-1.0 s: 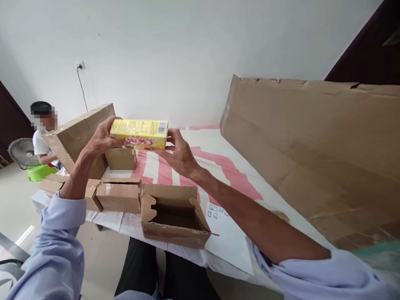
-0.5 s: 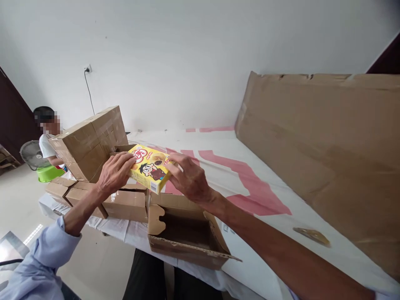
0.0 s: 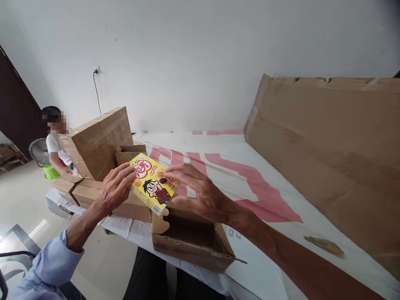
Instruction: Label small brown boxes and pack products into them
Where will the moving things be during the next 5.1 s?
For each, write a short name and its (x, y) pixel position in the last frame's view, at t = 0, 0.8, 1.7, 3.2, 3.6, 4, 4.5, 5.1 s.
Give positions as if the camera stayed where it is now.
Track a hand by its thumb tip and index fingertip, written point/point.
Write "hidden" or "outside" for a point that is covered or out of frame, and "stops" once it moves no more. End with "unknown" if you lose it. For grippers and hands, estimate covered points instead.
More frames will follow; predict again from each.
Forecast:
yellow snack box: (152, 183) (133, 170) (144, 154) hidden hidden hidden hidden hidden
open empty brown box: (191, 238) (191, 238) (197, 172) (145, 149) (141, 152) stops
small brown box with white labels: (131, 208) (131, 208) (131, 208) (129, 198) (164, 214) (190, 229) (185, 225) (169, 213)
left hand: (129, 181)/(139, 176) (124, 169)/(126, 165) (140, 157)/(139, 150) (138, 157)/(140, 147) (124, 181)/(123, 172) (157, 245)/(150, 206) (171, 260)/(156, 209) (159, 241)/(147, 203)
right hand: (164, 196)/(159, 176) (189, 207)/(190, 201) (207, 160)/(217, 162) (146, 217)/(154, 182) (184, 231)/(188, 194) (206, 247)/(201, 216) unknown

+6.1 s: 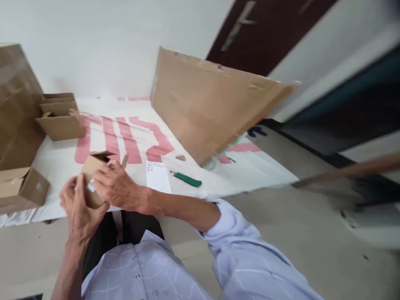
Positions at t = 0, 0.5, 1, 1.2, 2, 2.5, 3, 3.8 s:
small brown box with white labels: (100, 175) (101, 175) (101, 173) (101, 173) (105, 182) (108, 181) (95, 180) (93, 179)
small white label: (135, 181) (170, 161) (160, 165) (159, 165) hidden hidden hidden hidden
small white label: (94, 190) (94, 190) (94, 190) (94, 190) (94, 190) (103, 187) (117, 173) (124, 191)
left hand: (105, 196)/(87, 172) (102, 195)/(78, 169) (99, 193)/(75, 167) (98, 194)/(76, 168) (111, 205)/(87, 177) (116, 201)/(95, 177) (88, 200)/(68, 178) (120, 194)/(122, 197)
right hand: (97, 184)/(97, 189) (170, 161)/(171, 163) (162, 165)/(160, 167) (161, 166)/(159, 168) (116, 170)/(112, 172) (106, 180)/(105, 185) (127, 166)/(128, 170) (135, 187)/(133, 189)

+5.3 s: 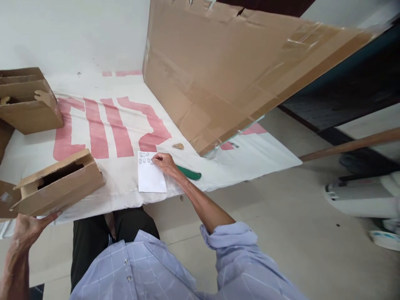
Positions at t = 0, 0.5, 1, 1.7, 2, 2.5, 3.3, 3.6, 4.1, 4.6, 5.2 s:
small white label: (153, 161) (154, 160) (150, 161) (153, 158) (155, 162) (162, 157) (165, 154) (160, 155) (157, 155) hidden hidden
right hand: (152, 161)/(153, 162) (153, 157)/(157, 160) (150, 159)/(153, 162) (154, 156)/(156, 159) (156, 160)/(158, 163) (163, 156)/(163, 160) (169, 152)/(168, 156) (163, 153)/(162, 156) (159, 152)/(159, 155) (154, 154)/(154, 156) (153, 156)/(151, 159)

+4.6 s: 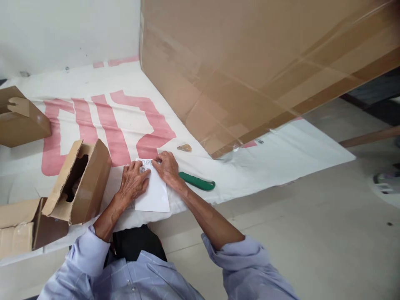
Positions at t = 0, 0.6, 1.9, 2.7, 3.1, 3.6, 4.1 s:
small brown box with white labels: (79, 182) (79, 182) (85, 203) (76, 216) (81, 213) (81, 214) (65, 218)
small white label: hidden hidden hidden (56, 244) (63, 242) (65, 242) (99, 218)
left hand: (146, 180)/(150, 174) (116, 228)/(107, 224) (84, 243)/(30, 224) (78, 261)/(23, 238) (81, 259)/(32, 233) (81, 260)/(34, 233) (70, 256)/(8, 239)
right hand: (154, 161)/(155, 163) (153, 163)/(151, 167) (88, 214)/(96, 212) (25, 288)/(27, 285) (45, 253)/(58, 249) (47, 251)/(60, 251) (86, 241)/(93, 241)

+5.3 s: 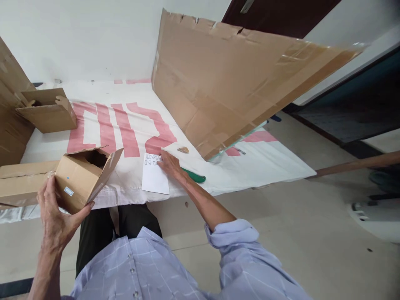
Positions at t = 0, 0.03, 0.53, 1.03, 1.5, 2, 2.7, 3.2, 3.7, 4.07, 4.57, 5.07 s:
small brown box with white labels: (86, 177) (91, 176) (106, 190) (107, 197) (106, 192) (110, 182) (111, 178) (122, 175) stops
blue biscuit packet: hidden hidden hidden (99, 196) (99, 196) (99, 196) (96, 186) (77, 159) (39, 121) (65, 141) (30, 88) (60, 132)
left hand: (91, 199)/(57, 173) (91, 199)/(57, 174) (93, 221)/(63, 191) (74, 220)/(68, 197) (70, 184)/(71, 182) (77, 176)/(79, 177) (104, 196)/(83, 166) (88, 173)/(79, 153) (48, 139)/(49, 123) (68, 148)/(63, 143) (28, 108)/outside (51, 140)/(47, 134)
right hand: (161, 162)/(159, 159) (161, 162)/(159, 159) (132, 171)/(127, 173) (121, 209)/(110, 183) (117, 190)/(113, 188) unknown

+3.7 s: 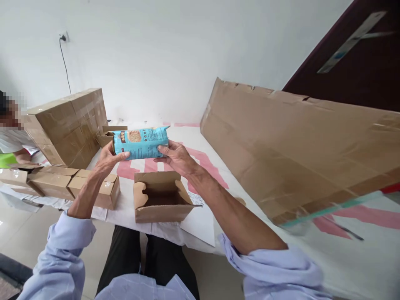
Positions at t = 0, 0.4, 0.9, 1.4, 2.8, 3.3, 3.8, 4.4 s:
small brown box with white labels: (161, 198) (161, 198) (161, 198) (161, 198) (120, 143) (121, 136) (117, 139) (117, 139)
small taped brown box: (97, 189) (97, 189) (97, 189) (97, 189) (97, 189) (97, 189) (112, 190) (126, 195)
blue biscuit packet: (141, 143) (133, 157) (136, 126) (125, 150) hidden hidden hidden hidden
green utility knife: (241, 225) (241, 225) (241, 225) (241, 225) (241, 225) (239, 225) (237, 225) (216, 199)
left hand: (130, 153)/(128, 143) (130, 162)/(124, 158) (122, 133)/(116, 108) (115, 154)/(114, 149) (113, 146)/(114, 149) (114, 147)/(117, 131) (101, 198)/(110, 176) (111, 200)/(103, 190)
right hand: (156, 148)/(153, 146) (139, 157)/(143, 159) (145, 130)/(150, 130) (165, 182)/(159, 171) (161, 151)/(158, 149) (187, 181)/(187, 181) (229, 221)/(238, 223) (215, 197)/(214, 198)

